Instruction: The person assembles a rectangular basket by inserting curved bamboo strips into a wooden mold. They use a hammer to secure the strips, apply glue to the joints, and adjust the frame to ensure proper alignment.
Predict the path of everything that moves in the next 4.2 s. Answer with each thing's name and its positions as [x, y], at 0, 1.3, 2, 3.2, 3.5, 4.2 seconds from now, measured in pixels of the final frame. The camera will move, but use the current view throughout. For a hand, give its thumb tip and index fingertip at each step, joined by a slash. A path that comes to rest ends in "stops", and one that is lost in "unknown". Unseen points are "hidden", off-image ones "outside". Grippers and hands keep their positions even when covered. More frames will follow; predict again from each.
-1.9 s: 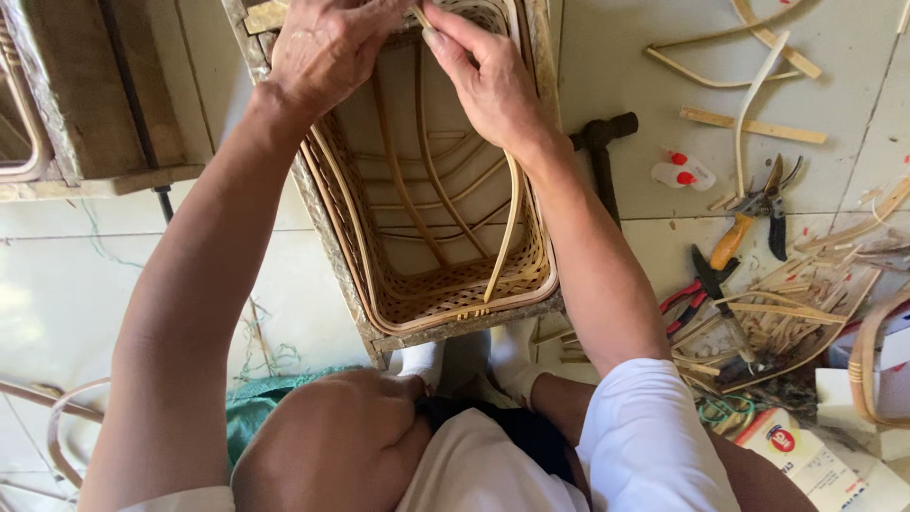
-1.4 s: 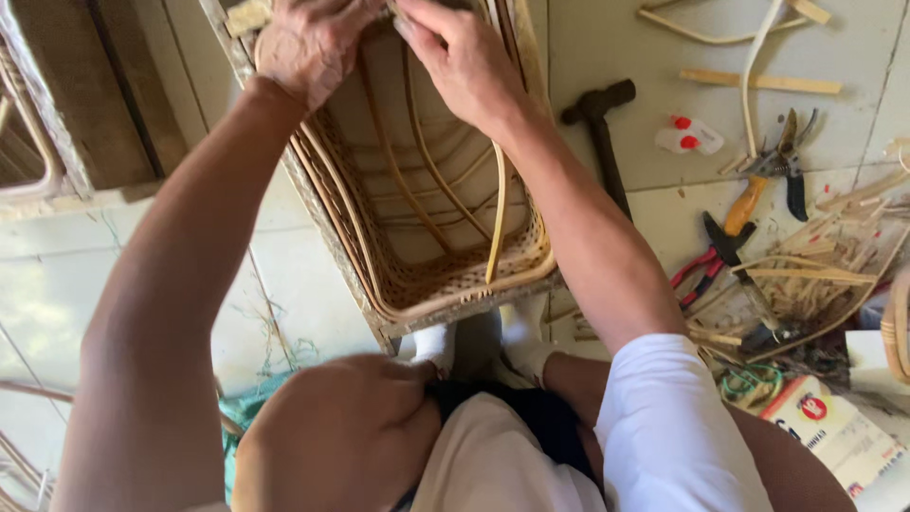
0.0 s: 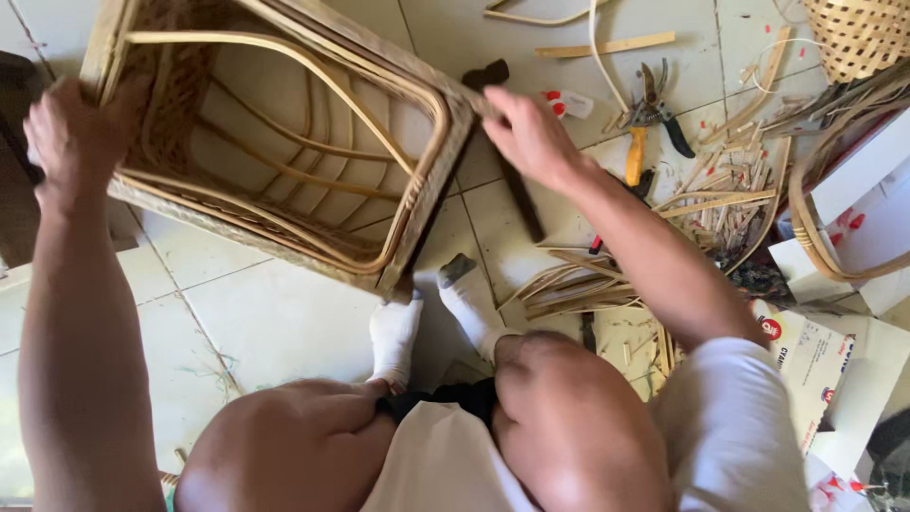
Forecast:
wooden mold with woven basket: [277, 135] [281, 154] [244, 168] [233, 174] [220, 165] [245, 178]
ball-peen hammer: [508, 164] [470, 38] [186, 189] [128, 81] [143, 150] [152, 145]
left hand: [131, 91]/[105, 124] [163, 217]/[132, 238] [155, 228]/[116, 239] [141, 210]/[107, 222] [145, 217]/[109, 228] [154, 222]/[119, 232]
right hand: [486, 121]/[482, 88] [380, 114]/[373, 102] [81, 241]/[58, 213] [38, 141]/[62, 137] [32, 205]/[12, 178] [60, 192]/[78, 176]

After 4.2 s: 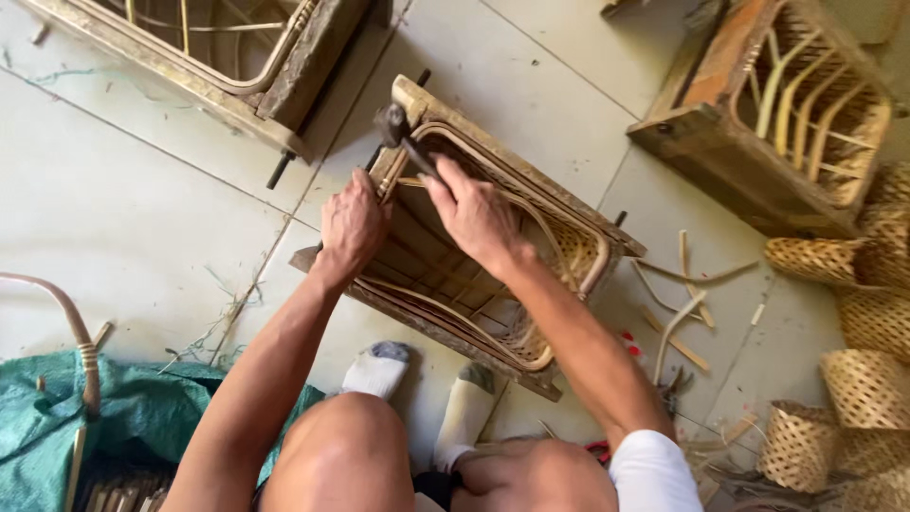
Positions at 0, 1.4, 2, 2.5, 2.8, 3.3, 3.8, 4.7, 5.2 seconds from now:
wooden mold with woven basket: [476, 242] [520, 238] [488, 233] [498, 236] [491, 237] [487, 222] [502, 240] stops
ball-peen hammer: [422, 159] [584, 375] [604, 393] [617, 405] [562, 410] [651, 395] [477, 298] [486, 287] [458, 296]
left hand: [389, 205]/[364, 189] [466, 284]/[475, 228] [466, 354]/[488, 320] [476, 363]/[493, 314] [399, 226]/[375, 181] [368, 225]/[346, 222] [385, 235]/[356, 230] [387, 233]/[360, 226] [391, 228]/[360, 212]
right hand: [435, 179]/[435, 172] [573, 390]/[577, 385] [599, 398]/[600, 392] [599, 411]/[596, 408] [551, 408]/[565, 401] [635, 402]/[625, 389] [496, 264]/[454, 265] [492, 256]/[453, 259] [471, 263]/[437, 269]

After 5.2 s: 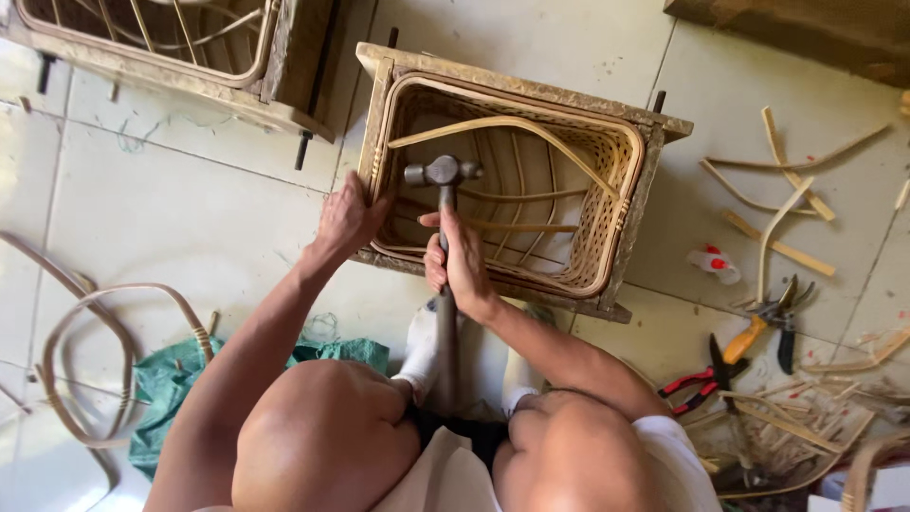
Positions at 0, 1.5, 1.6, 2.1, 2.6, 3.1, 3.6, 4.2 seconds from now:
wooden mold with woven basket: [509, 185] [473, 180] [470, 189] [464, 205] [482, 205] [479, 185] stops
ball-peen hammer: [446, 249] [472, 275] [607, 331] [626, 364] [613, 368] stops
long curved bamboo strip: [799, 165] [799, 165] [799, 165] [799, 165] [838, 169] [763, 223] [375, 136] [364, 167]
left hand: [391, 198]/[361, 190] [383, 171]/[352, 184] [414, 223]/[399, 174] [483, 329]/[505, 266] [546, 210]/[549, 122] [393, 179]/[342, 127] [361, 191]/[330, 166] [358, 192]/[333, 162]
right hand: [451, 213]/[424, 227] [477, 299]/[479, 267] [597, 327]/[613, 305] [621, 356]/[635, 345] [747, 180]/[746, 161] [865, 52]/[866, 26] [387, 168]/[366, 145] [380, 185]/[361, 173]

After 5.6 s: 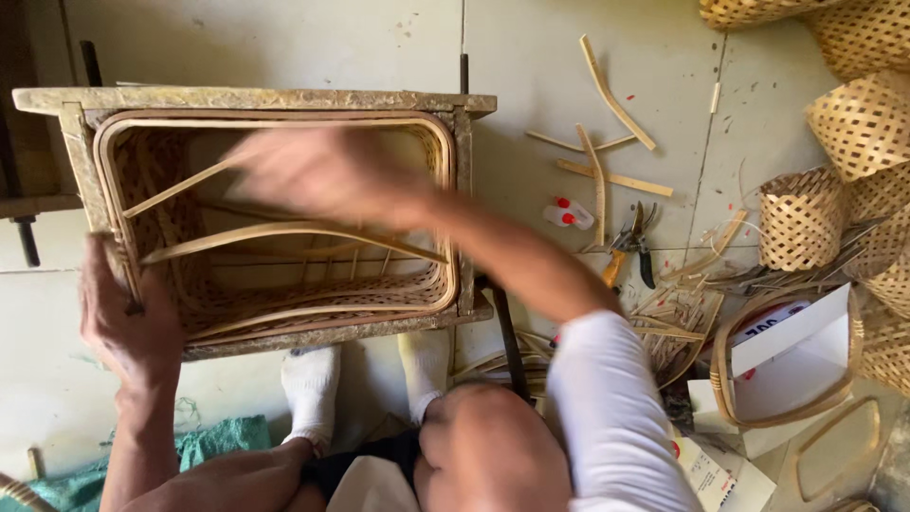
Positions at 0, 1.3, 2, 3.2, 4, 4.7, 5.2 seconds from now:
wooden mold with woven basket: [282, 225] [303, 217] [310, 210] [287, 230] [312, 247] [309, 238] [307, 234]
short curved bamboo strip: [572, 146] [443, 237] [432, 198] [436, 224] stops
short curved bamboo strip: [599, 182] [599, 182] [599, 182] [599, 182] [510, 217] [389, 265] [391, 252]
left hand: [145, 265]/[99, 238] [354, 345]/[348, 311] [354, 340]/[358, 307] [369, 141]/[371, 67] [345, 160]/[310, 82] [342, 359]/[334, 324] [338, 361]/[333, 325]
right hand: [275, 190]/[256, 182] [442, 144]/[446, 108] [419, 157]/[419, 129] [461, 154]/[454, 142] [603, 130]/[614, 114] [376, 166]/[382, 127] [373, 168]/[376, 131]

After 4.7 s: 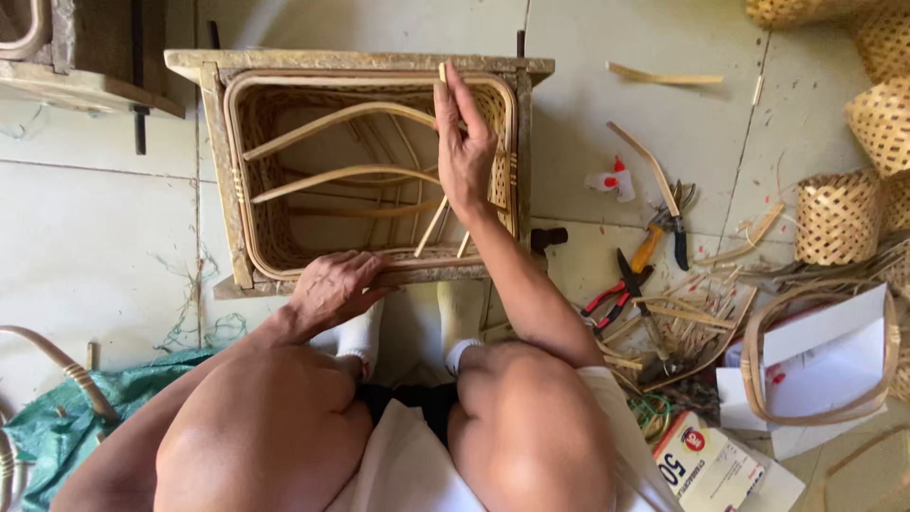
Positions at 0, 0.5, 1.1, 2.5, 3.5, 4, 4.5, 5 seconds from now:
wooden mold with woven basket: [373, 174] [371, 171] [373, 181] [383, 160] [391, 168] [391, 160] [377, 167] [385, 155]
short curved bamboo strip: [446, 192] [447, 183] [444, 194] [458, 143] stops
short curved bamboo strip: [651, 161] [651, 161] [651, 161] [479, 149] [413, 188] [410, 173] [410, 147] [410, 147]
short curved bamboo strip: [664, 77] [664, 77] [664, 77] [664, 77] [664, 77] [664, 77] [672, 67] [482, 154]
left hand: [389, 290]/[385, 256] [386, 291]/[384, 256] [392, 98]/[428, 77] [366, 286]/[363, 249] [356, 105]/[361, 52] [342, 116]/[363, 72] [349, 338]/[350, 285] [343, 289]/[334, 262]
right hand: [446, 99]/[454, 64] [440, 104]/[447, 71] [424, 114]/[422, 96] [465, 55]/[478, 4] [383, 108]/[383, 86] [398, 118]/[402, 101] [619, 90]/[617, 78] [492, 38]/outside

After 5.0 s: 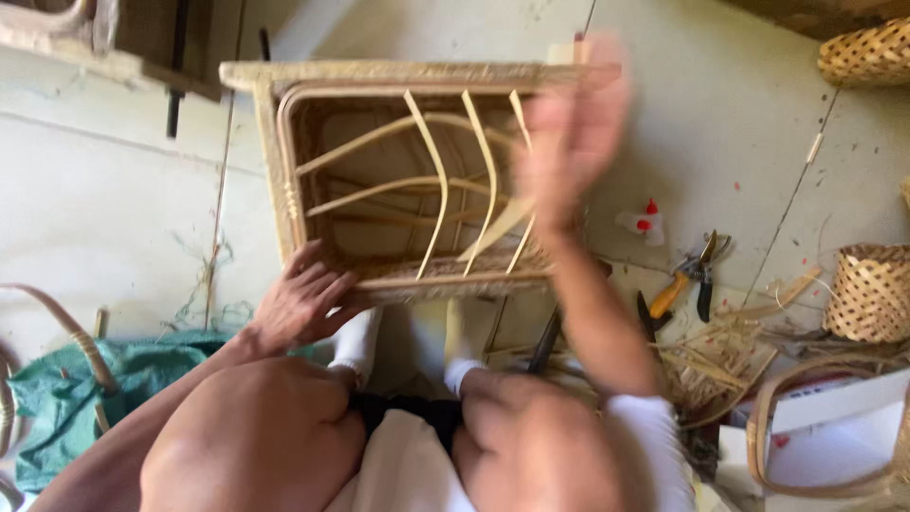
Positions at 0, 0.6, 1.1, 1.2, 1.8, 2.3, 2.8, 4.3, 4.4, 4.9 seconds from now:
wooden mold with woven basket: [419, 182] [428, 179] [434, 176] [440, 182] [438, 185] [424, 175] [404, 193] [411, 166] [409, 166] [411, 181]
ball-peen hammer: [549, 334] [549, 334] [549, 334] [549, 334] [549, 334] [549, 334] [573, 313] [257, 223] [260, 207] [287, 200]
short curved bamboo strip: [519, 206] [406, 196] [398, 192] [402, 197] [395, 209] [385, 170] stops
left hand: [358, 310]/[353, 283] [355, 307]/[352, 276] [349, 86]/[367, 61] [344, 88]/[371, 61] [333, 101]/[368, 82] [339, 259]/[359, 238] [334, 324]/[365, 302] [227, 248]/[243, 224] [228, 248]/[242, 224] [310, 268]/[260, 222]
right hand: [550, 100]/[621, 47] [392, 118]/[401, 83] [372, 123]/[372, 91] [372, 125]/[373, 96] [369, 132]/[367, 109] [626, 229]/[631, 204] [566, 296]/[577, 297] [267, 238]/[251, 196] [273, 219]/[260, 177] [307, 204]/[305, 188]

